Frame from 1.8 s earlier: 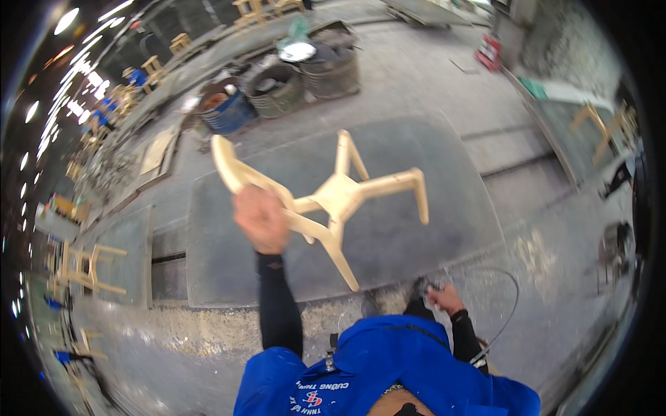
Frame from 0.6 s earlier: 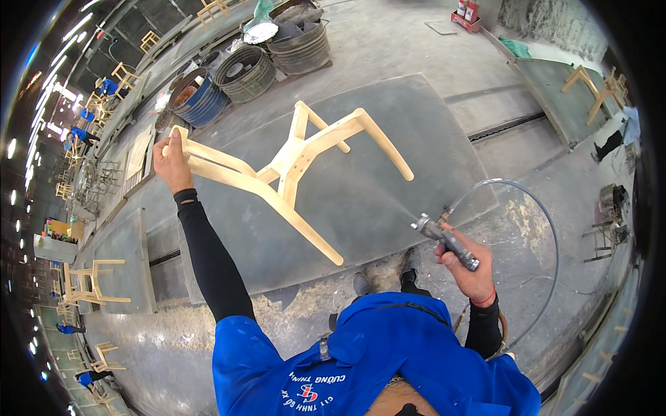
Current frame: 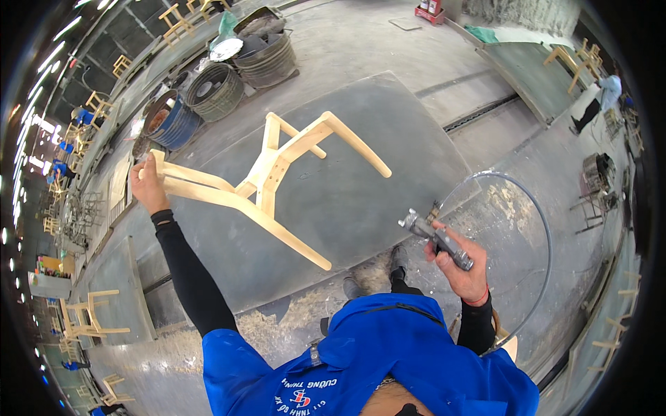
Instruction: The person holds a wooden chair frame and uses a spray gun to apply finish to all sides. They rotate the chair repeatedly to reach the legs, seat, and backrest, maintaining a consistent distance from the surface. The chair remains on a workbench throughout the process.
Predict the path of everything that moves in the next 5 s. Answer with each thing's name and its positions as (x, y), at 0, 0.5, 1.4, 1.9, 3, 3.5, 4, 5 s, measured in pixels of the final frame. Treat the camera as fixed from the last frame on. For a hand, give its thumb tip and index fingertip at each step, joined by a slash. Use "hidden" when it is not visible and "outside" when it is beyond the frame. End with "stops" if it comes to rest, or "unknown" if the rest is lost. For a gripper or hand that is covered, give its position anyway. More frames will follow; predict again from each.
wooden chair frame: (267, 172) (270, 169) (263, 176) (267, 184) (286, 173) (290, 170) (299, 153) (312, 137)
metal spray gun with hose: (434, 236) (466, 222) (501, 205) (434, 151) (438, 131) (443, 114) (445, 180) (410, 162)
left hand: (148, 155)/(148, 163) (144, 156)/(145, 159) (121, 181)/(125, 176) (118, 188)/(123, 176) (135, 172)/(137, 164) (137, 174)/(140, 167) (154, 136)/(157, 134) (173, 96)/(175, 102)
right hand: (435, 256)/(436, 225) (459, 225)/(459, 218) (502, 204)/(497, 217) (431, 152)/(425, 149) (441, 132)/(434, 139) (445, 116)/(435, 114) (444, 190)/(443, 175) (404, 161)/(408, 156)

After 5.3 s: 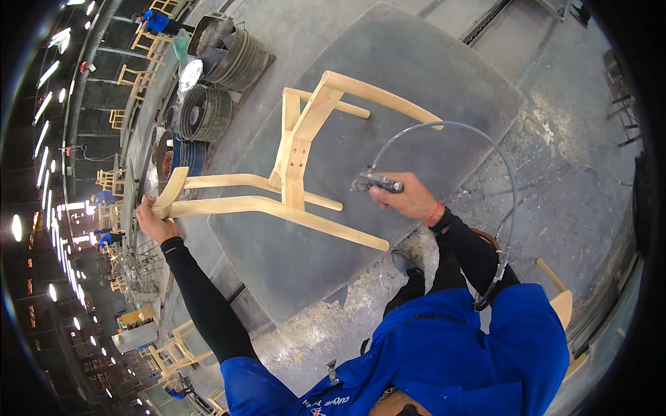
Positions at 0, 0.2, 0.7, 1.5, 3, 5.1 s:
wooden chair frame: (293, 158) (293, 158) (294, 157) (289, 160) (271, 144) (315, 161)
metal spray gun with hose: (375, 183) (382, 191) (411, 204) (480, 243) (372, 129) (478, 217)
left hand: (142, 199)/(149, 202) (140, 200)/(148, 202) (128, 211)/(147, 201) (138, 200)/(154, 189) (168, 218)/(182, 218) (219, 225)/(197, 210)
right hand: (373, 190)/(365, 181) (374, 197)/(375, 200) (413, 215)/(406, 200) (488, 267)/(475, 228) (373, 143)/(359, 128) (490, 237)/(476, 203)

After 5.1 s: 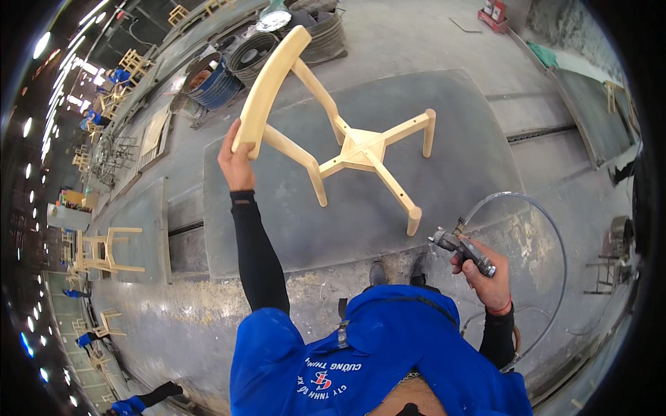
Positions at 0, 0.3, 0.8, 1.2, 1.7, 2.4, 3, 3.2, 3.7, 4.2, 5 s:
wooden chair frame: (361, 149) (349, 160) (346, 175) (345, 172) (353, 157) (352, 136) (341, 114) (341, 112) (346, 109) (349, 104) (359, 98)
metal spray gun with hose: (460, 248) (449, 211) (425, 191) (440, 214) (459, 237) (444, 237) (383, 184) (373, 188) (372, 192) (370, 209) (433, 183)
left hand: (250, 148)/(237, 124) (227, 127)/(224, 106) (227, 112)/(227, 110) (239, 102)/(236, 107) (298, 150)/(267, 139) (331, 198)/(315, 183) (289, 136)/(294, 138) (292, 135)/(297, 137) (303, 131)/(301, 128) (305, 125)/(303, 125) (314, 121)/(310, 119)
right hand: (464, 262)/(461, 240) (459, 233)/(451, 205) (428, 202)/(420, 186) (442, 225)/(437, 209) (457, 247)/(454, 231) (441, 246)/(440, 230) (379, 190)/(380, 180) (368, 194)/(373, 183) (367, 199)/(372, 184) (363, 211)/(369, 199) (427, 184)/(433, 175)

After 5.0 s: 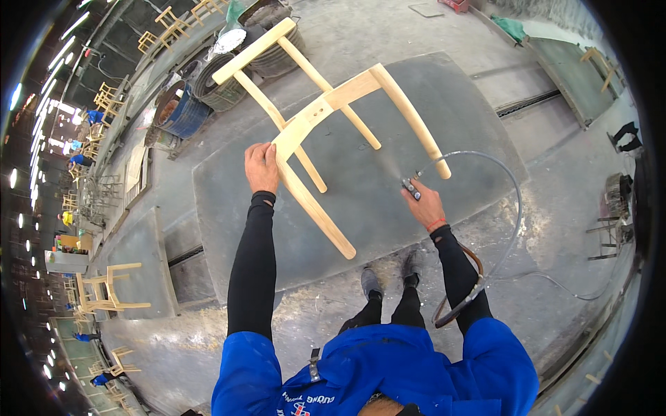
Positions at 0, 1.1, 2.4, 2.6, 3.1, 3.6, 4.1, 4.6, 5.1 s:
wooden chair frame: (316, 111) (322, 114) (335, 109) (339, 104) (342, 102) (350, 98) (368, 108) (387, 131) (394, 135)
metal spray gun with hose: (411, 188) (410, 345) (490, 211) (492, 209) (551, 216) (534, 249) (530, 251) (508, 196) (522, 155)
left hand: (271, 146)/(268, 144) (272, 124)/(282, 129) (275, 140)/(277, 136) (279, 139)/(281, 138) (293, 138)/(294, 138) (308, 137)/(303, 133) (362, 173)/(342, 165) (398, 215)/(377, 201) (406, 220)/(385, 203)
right hand: (404, 191)/(410, 180) (406, 355)/(407, 329) (491, 227)/(485, 200) (495, 225)/(490, 198) (545, 231)/(553, 204) (529, 252)/(533, 239) (529, 256)/(524, 247) (512, 210)/(504, 188) (534, 180)/(512, 143)

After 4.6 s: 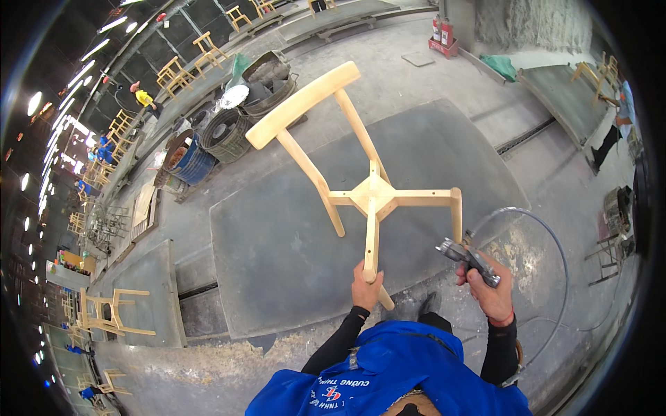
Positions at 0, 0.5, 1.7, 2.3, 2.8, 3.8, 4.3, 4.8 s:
wooden chair frame: (373, 197) (379, 198) (391, 202) (393, 166) (410, 151) (425, 138) (429, 131) (427, 131)
metal spray gun with hose: (467, 259) (465, 232) (490, 195) (531, 271) (540, 257) (544, 262) (521, 273) (492, 269)
left hand: (381, 273)/(363, 260) (388, 277)/(370, 262) (378, 281)/(368, 263) (346, 234)/(340, 222) (326, 190)/(320, 182) (324, 182)/(311, 168) (342, 169)/(328, 157) (343, 164)/(335, 157)
right hand: (469, 273)/(466, 251) (471, 255)/(461, 219) (485, 217)/(487, 182) (533, 277)/(528, 266) (543, 262)/(532, 261) (546, 259)/(537, 267) (528, 275)/(516, 273) (495, 269)/(485, 272)

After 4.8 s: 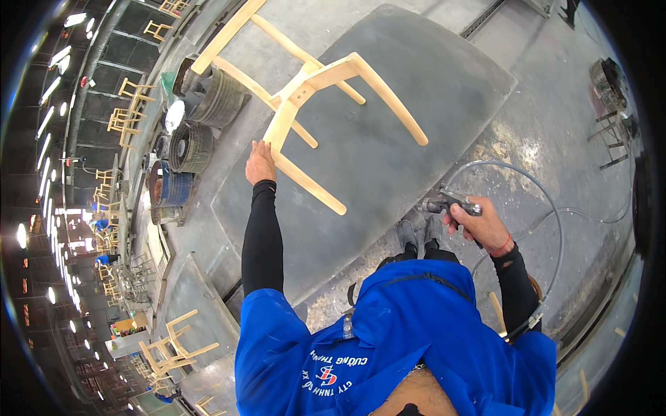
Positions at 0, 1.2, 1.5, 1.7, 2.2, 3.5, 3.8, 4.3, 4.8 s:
wooden chair frame: (300, 89) (322, 101) (319, 107) (321, 107) (324, 101) (330, 71) (325, 74) (312, 88) (303, 86)
metal spray gun with hose: (450, 205) (502, 219) (484, 223) (472, 209) (481, 193) (491, 114) (499, 99) (477, 83) (471, 82)
left hand: (268, 144)/(261, 140) (303, 181)/(295, 172) (279, 177)/(273, 169) (283, 181)/(269, 172) (306, 217)/(300, 213) (384, 148)/(369, 153) (372, 156)/(363, 162) (317, 182)/(305, 182) (274, 177)/(277, 172)
right hand: (452, 206)/(444, 210) (500, 221)/(492, 216) (488, 235)/(478, 220) (469, 216)/(462, 213) (480, 191)/(475, 201) (488, 117)/(490, 125) (500, 103)/(492, 105) (489, 86)/(470, 84) (483, 89)/(463, 83)

